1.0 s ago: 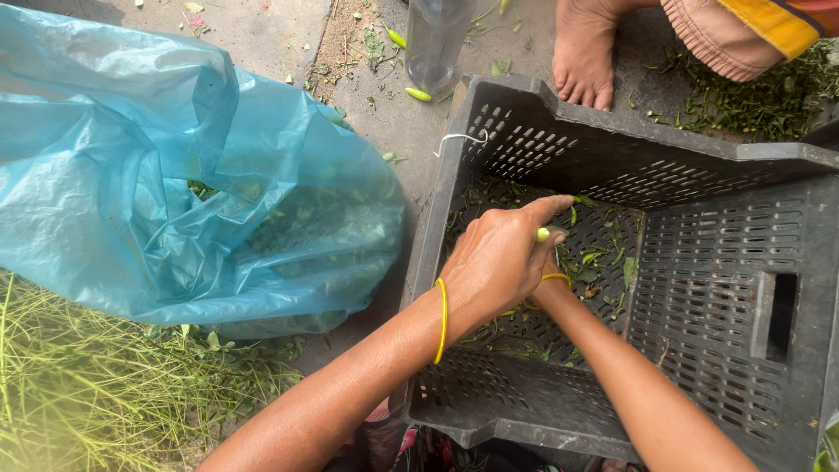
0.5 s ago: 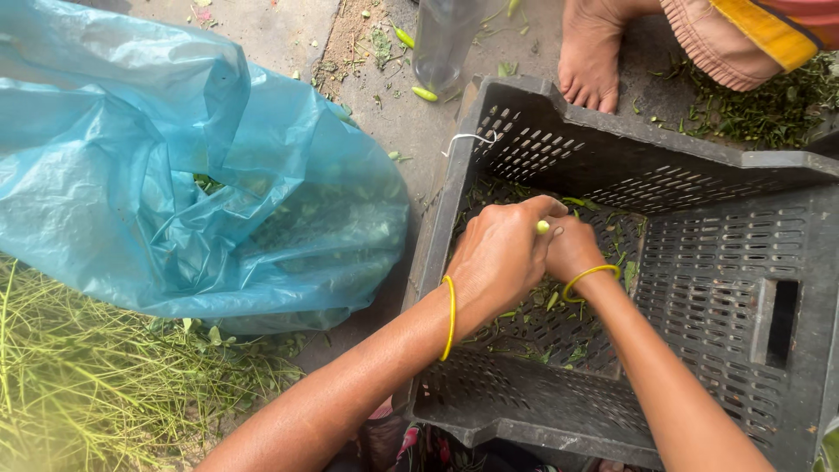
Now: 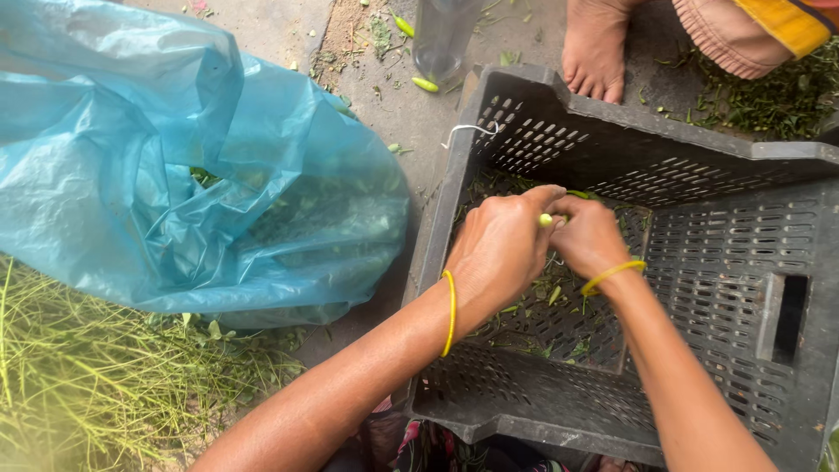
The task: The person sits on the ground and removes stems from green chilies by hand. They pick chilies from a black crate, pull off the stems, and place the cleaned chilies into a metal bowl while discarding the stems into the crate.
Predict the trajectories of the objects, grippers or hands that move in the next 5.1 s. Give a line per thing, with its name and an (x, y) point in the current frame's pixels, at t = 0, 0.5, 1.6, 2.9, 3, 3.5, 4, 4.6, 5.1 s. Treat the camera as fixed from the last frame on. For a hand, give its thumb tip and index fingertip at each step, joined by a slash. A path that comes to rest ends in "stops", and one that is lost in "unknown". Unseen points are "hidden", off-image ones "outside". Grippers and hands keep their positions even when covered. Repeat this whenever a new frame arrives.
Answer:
pale green chili: (545, 220) (547, 226) (532, 207) (535, 218) (531, 214) (543, 229) (536, 221) (525, 203) (529, 204)
small bunch of green chilies: hidden (613, 234) hidden (560, 255) (560, 253) (560, 241) (560, 227) (584, 198) (596, 250)
left hand: (552, 222)/(559, 203) (565, 225)/(540, 231) (574, 208)/(578, 178) (559, 212)/(574, 195) (559, 210)/(573, 190) (549, 228)/(550, 216) (556, 216)/(548, 215) (561, 186)/(546, 201) (551, 202)/(559, 174)
right hand: (539, 220)/(539, 216) (573, 239)/(572, 225) (440, 259)/(440, 233) (551, 228)/(538, 244) (522, 241)/(524, 255) (541, 243)/(548, 228) (560, 240)/(573, 221) (567, 203)/(585, 197) (568, 208)/(561, 214)

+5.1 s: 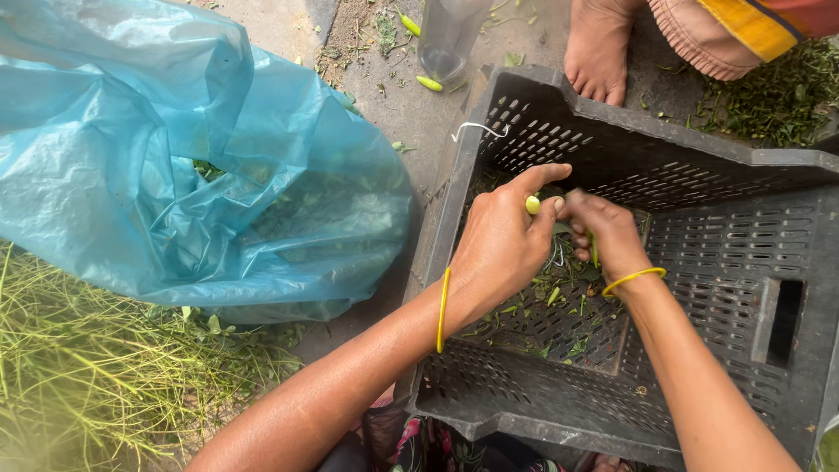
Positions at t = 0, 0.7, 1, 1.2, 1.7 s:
pale green chili: (532, 205) (528, 206) (539, 211) (531, 210) (555, 239)
small bunch of green chilies: (595, 252) (616, 227) (627, 213) (630, 232) (618, 229)
short green chili: hidden hidden (579, 199) (584, 206) (583, 221)
left hand: (554, 203)/(562, 176) (561, 204)/(566, 186) (565, 211)/(564, 195) (568, 216)/(564, 223) (563, 234)/(570, 227)
right hand: (568, 210)/(561, 216) (524, 243)/(530, 239) (581, 216)/(575, 207) (582, 224)/(579, 209) (595, 214)/(580, 227)

